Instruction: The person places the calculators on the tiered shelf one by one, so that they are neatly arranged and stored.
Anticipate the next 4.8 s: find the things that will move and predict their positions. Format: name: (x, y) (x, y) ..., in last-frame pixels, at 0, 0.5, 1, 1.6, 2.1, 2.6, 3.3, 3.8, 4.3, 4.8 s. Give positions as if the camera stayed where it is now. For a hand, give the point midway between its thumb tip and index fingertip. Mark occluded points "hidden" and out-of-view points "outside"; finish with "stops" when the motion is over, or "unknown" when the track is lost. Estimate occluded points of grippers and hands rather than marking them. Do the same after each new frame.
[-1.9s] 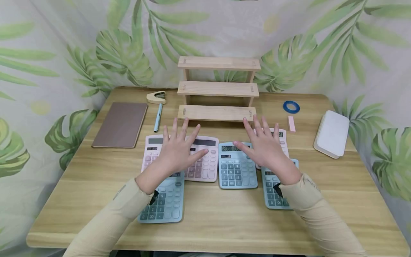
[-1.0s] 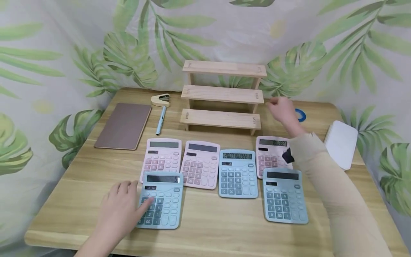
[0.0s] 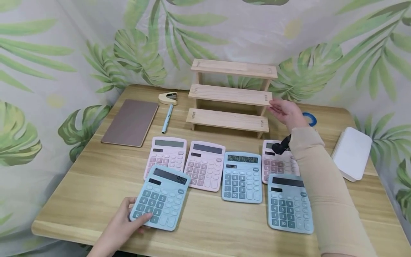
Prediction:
blue calculator: (161, 198) (201, 138) (214, 118) (214, 114) (217, 113) stops
pink calculator: (166, 156) (166, 156) (166, 156) (166, 156) (166, 156) (166, 160) (169, 149) (235, 132) (246, 125) (247, 122)
left hand: (142, 204) (177, 147) (195, 127) (194, 125) (164, 140) (150, 171) (147, 153) (211, 139) (228, 131) (228, 129)

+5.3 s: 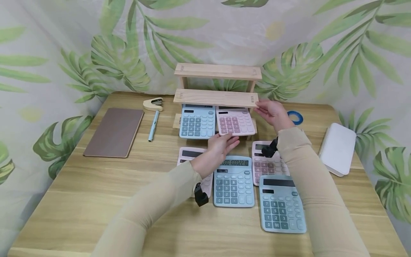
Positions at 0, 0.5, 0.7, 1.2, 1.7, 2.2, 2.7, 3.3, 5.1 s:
pink calculator: (193, 163) (193, 163) (193, 163) (193, 163) (191, 177) (183, 173) (188, 116) (201, 96) (200, 92)
left hand: (222, 132) (218, 134) (219, 135) (182, 166) (176, 183) (166, 178) (174, 128) (187, 106) (168, 97)
right hand: (248, 102) (247, 101) (248, 101) (248, 102) (247, 102) (247, 102) (248, 101) (249, 101) (269, 126)

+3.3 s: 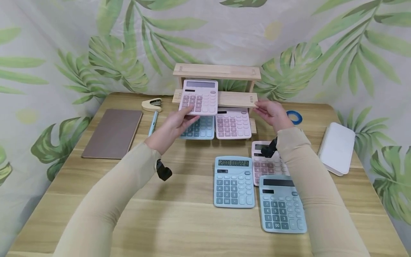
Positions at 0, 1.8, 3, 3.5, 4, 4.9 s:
blue calculator: (282, 203) (282, 203) (284, 203) (277, 157) (241, 109) (235, 97)
left hand: (186, 106) (166, 98) stops
right hand: (247, 102) (268, 126) (288, 210) (282, 169) (246, 124) (238, 113)

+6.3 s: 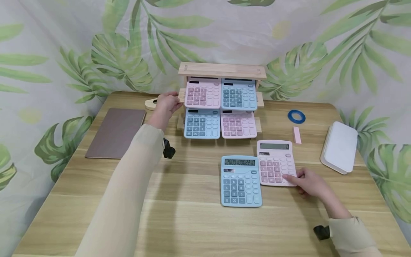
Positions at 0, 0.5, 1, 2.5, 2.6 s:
pink calculator: (277, 163) (279, 163) (273, 142) (194, 66) (193, 65)
right hand: (279, 177) (284, 166) (288, 147) (206, 83) (206, 83)

